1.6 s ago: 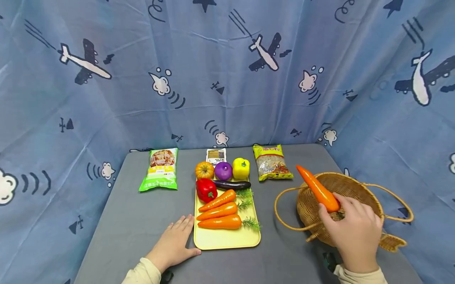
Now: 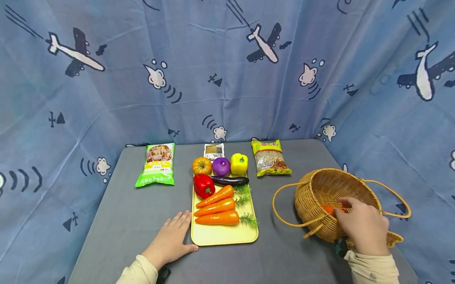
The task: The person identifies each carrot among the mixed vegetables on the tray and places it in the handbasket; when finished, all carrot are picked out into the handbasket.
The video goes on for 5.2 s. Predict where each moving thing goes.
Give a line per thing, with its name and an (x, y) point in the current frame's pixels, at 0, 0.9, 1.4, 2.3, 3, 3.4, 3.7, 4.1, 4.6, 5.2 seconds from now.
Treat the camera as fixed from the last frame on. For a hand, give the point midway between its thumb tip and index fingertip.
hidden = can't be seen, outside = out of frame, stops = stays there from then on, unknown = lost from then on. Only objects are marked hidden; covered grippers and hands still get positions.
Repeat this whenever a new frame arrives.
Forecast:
orange toy carrot: (220, 219) (220, 219) (220, 219) (218, 220) (220, 223) (223, 222) (223, 224) (228, 216) (261, 196) (314, 188)
right hand: (344, 203) (293, 200) (258, 212) (239, 223) (238, 226) (241, 224) (241, 226) (248, 220) (281, 203) (330, 199)

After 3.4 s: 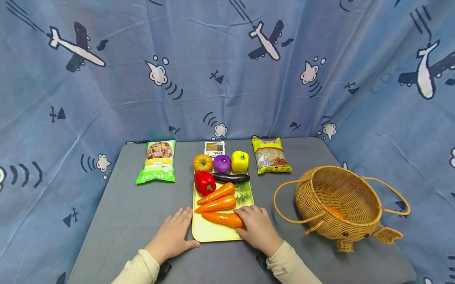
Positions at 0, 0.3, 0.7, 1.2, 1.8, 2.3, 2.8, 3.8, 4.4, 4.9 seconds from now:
orange toy carrot: (224, 219) (224, 221) (230, 212) (262, 193) (316, 184) (342, 193) (333, 196) stops
right hand: (242, 221) (242, 223) (249, 216) (282, 200) (331, 196) (356, 205) (349, 204) (343, 203) (346, 201) (323, 187)

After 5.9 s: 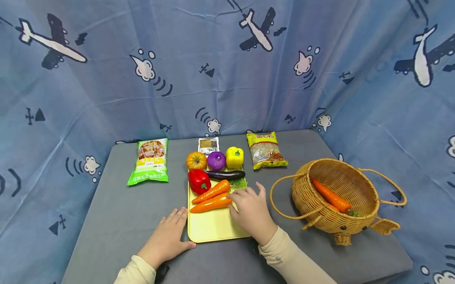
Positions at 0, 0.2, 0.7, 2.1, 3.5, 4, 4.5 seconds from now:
orange toy carrot: (213, 204) (213, 204) (211, 205) (220, 214) (297, 189) (336, 185) (335, 197)
right hand: (236, 201) (232, 203) (230, 204) (238, 212) (315, 193) (357, 193) (350, 197)

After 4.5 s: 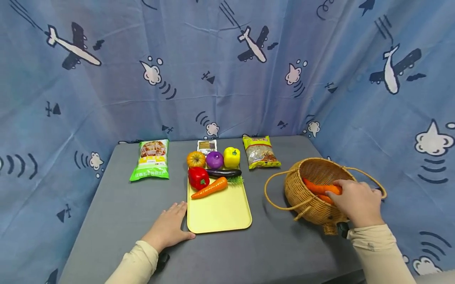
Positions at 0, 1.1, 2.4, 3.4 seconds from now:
orange toy carrot: (211, 188) (211, 188) (206, 192) (255, 170)
right hand: (336, 189) (284, 169) (221, 188) (268, 168)

